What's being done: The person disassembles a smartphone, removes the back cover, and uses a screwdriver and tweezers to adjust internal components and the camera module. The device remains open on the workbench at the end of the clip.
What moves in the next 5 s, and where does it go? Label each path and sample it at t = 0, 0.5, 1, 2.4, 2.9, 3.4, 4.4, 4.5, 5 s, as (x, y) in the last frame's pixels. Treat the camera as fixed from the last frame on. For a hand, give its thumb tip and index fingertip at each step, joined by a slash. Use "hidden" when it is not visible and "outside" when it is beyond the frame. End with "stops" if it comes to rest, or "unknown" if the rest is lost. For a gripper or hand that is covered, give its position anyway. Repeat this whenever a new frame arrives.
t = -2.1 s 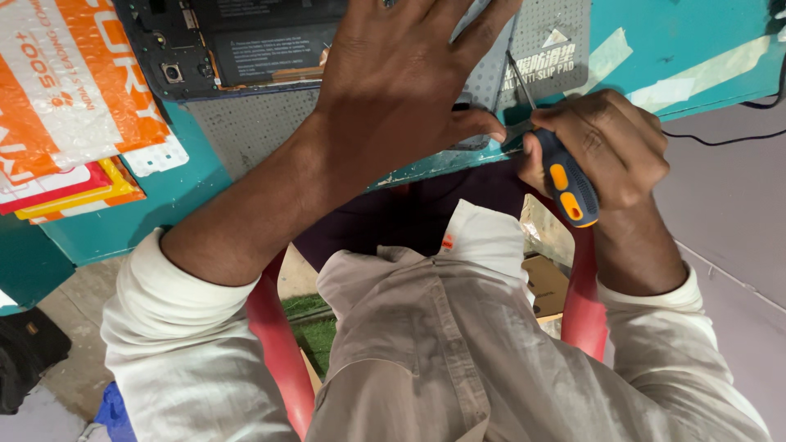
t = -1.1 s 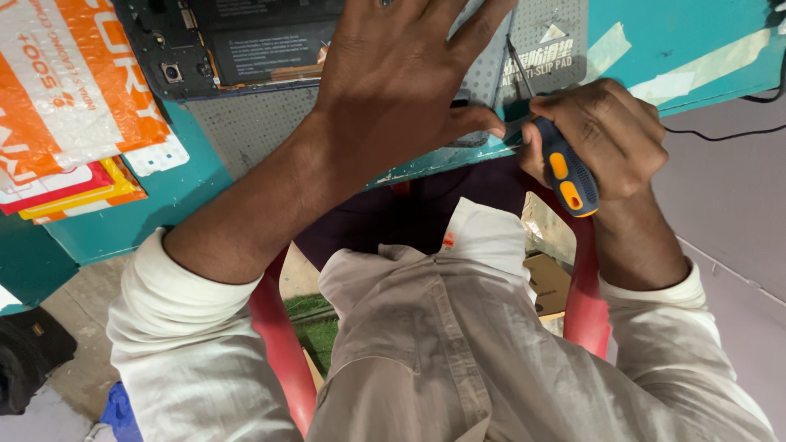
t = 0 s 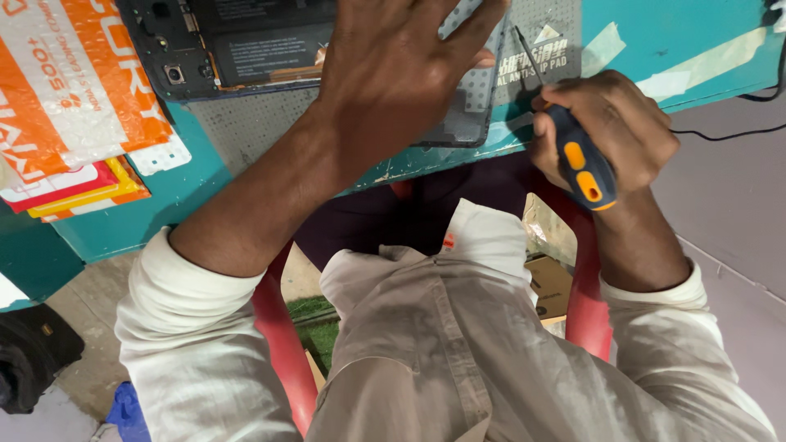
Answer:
black and orange screwdriver: (564, 126) (582, 122) (583, 126) (590, 135) (584, 168) (547, 155) (491, 88) (489, 85) (487, 75)
gray phone back cover: (475, 76) (475, 77) (473, 90) (461, 90) (467, 75) (475, 58) (487, 21) stops
left hand: (482, 63)/outside (468, 43)/(481, 29) (470, 43)/(472, 34) (490, 9)/(478, 9) unknown
right hand: (540, 97)/(552, 84) (554, 92)/(567, 79) (555, 94)/(568, 80) (557, 113)/(569, 95) (546, 158)/(556, 133) (511, 142)/(539, 120) (474, 58)/(480, 49) (472, 58)/(477, 47) (470, 49)/(477, 43)

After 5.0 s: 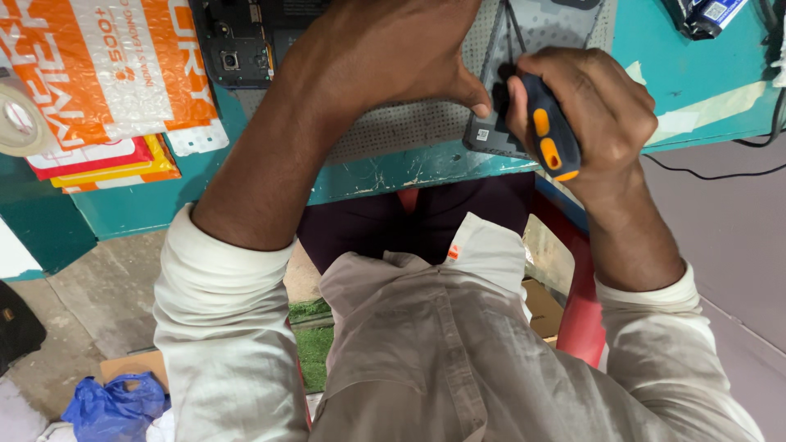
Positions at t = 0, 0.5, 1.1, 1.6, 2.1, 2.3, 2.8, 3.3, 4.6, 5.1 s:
black and orange screwdriver: (537, 96) (544, 101) (547, 97) (549, 94) (541, 95) (540, 86) (544, 95) (553, 85) (548, 96) (546, 88)
gray phone back cover: (533, 43) (534, 45) (535, 44) (539, 36) (541, 36) stops
left hand: (479, 112)/(458, 18) (478, 111)/(458, 15) (477, 111)/(460, 12) (477, 118)/outside (479, 114)/outside (477, 110)/outside (479, 113)/outside (480, 114)/outside (480, 114)/outside (483, 114)/outside
right hand: (522, 70)/(533, 65) (523, 75)/(533, 68) (524, 74)/(540, 63) (523, 72)/(538, 57) (515, 72)/(531, 61) (520, 69)/(534, 54) (518, 73)/(533, 61) (527, 67)/(544, 53) (519, 71)/(534, 60) (526, 69)/(537, 59)

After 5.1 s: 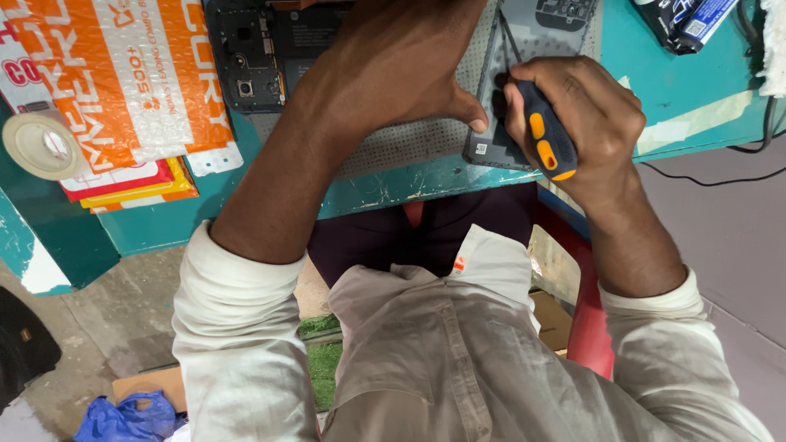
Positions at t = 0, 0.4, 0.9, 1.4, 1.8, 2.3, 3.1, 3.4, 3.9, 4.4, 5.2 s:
black and orange screwdriver: (532, 101) (538, 108) (538, 93) (593, 93) (619, 85) (677, 70) (611, 101) (544, 134) (573, 128) (576, 132) (569, 124)
gray phone back cover: (531, 52) (529, 55) (526, 50) (523, 68) (523, 70) (524, 75) (527, 72) (521, 68) (524, 73) (511, 99) (510, 103)
left hand: (476, 127)/(475, 2) (474, 127)/outside (475, 128)/outside (492, 67)/(493, 29) (493, 67)/(479, 51) (494, 44)/(485, 42) (498, 50)/outside (499, 73)/outside (503, 73)/(506, 2) (482, 53)/(467, 23) (470, 58)/(456, 48)
right hand: (513, 84)/(522, 75) (512, 89)/(523, 77) (521, 80)/(535, 68) (559, 75)/(575, 61) (587, 69)/(593, 55) (655, 57)/(655, 41) (587, 78)/(614, 53) (522, 117)/(545, 95) (544, 105)/(568, 82) (550, 104)/(573, 86) (546, 101)/(566, 92)

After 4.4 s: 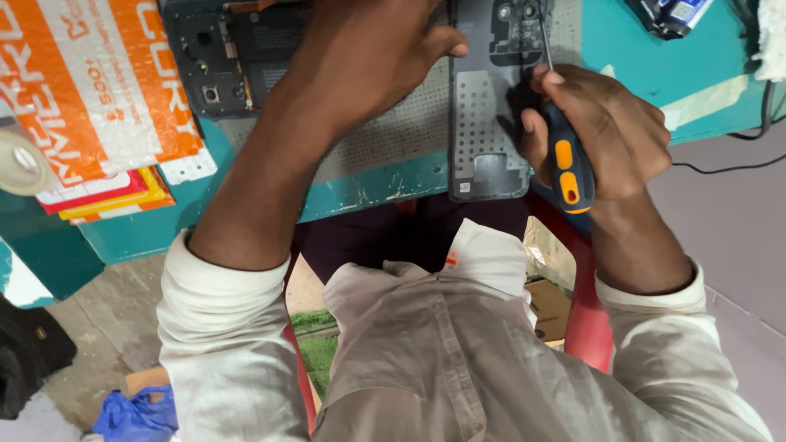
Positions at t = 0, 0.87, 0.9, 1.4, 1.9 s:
black and orange screwdriver: (558, 123) (550, 114) (550, 112) (596, 91) (586, 89)
gray phone back cover: (494, 88) (489, 93) (489, 94) (491, 81) (493, 69)
left hand: (460, 42)/(443, 10) (444, 48)/(430, 38) (444, 48)/(429, 37) unknown
right hand: (529, 93)/(551, 73) (525, 90)/(545, 80) (523, 94)/(546, 79) (527, 110)/(594, 48) (529, 119)/(573, 45)

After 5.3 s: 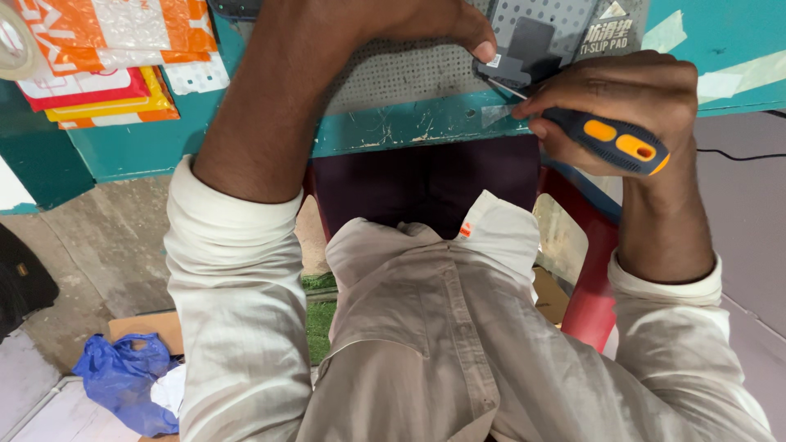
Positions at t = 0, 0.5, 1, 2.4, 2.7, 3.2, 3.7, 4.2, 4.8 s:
black and orange screwdriver: (577, 125) (583, 104) (656, 72) (594, 85) (593, 78) (577, 51) (582, 46) (581, 48) (565, 62)
gray phone back cover: hidden (552, 22) outside outside outside outside outside outside (504, 32)
right hand: (528, 110)/(533, 101) (534, 106)/(541, 95) (608, 63)/(598, 59) (528, 103)/(568, 36) (526, 102)/(573, 25) (510, 84)/(561, 7) (511, 75)/(560, 5) (514, 86)/(563, 8) (516, 92)/(540, 32)

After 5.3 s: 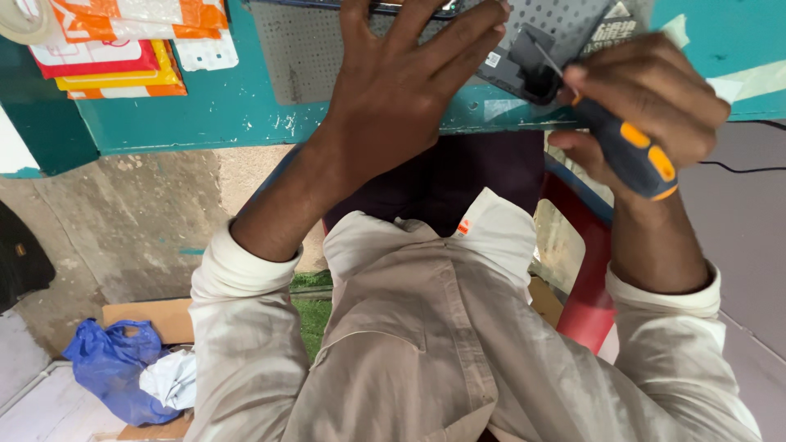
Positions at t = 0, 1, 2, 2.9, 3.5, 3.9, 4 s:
black and orange screwdriver: (602, 120) (555, 146) (557, 146) (550, 141) (559, 142) (547, 140) (546, 139)
gray phone back cover: (565, 15) outside outside outside (549, 4) stops
left hand: (432, 68)/(482, 34) (441, 70)/(486, 34) (447, 69)/(490, 31) (455, 64)/(491, 31) (441, 59)/(492, 25) stops
right hand: (538, 132)/(570, 73) (516, 123)/(525, 111) (515, 122)/(524, 110) (504, 121)/(515, 107) (517, 119)/(528, 108) (506, 118)/(517, 105) (506, 115)/(516, 103)

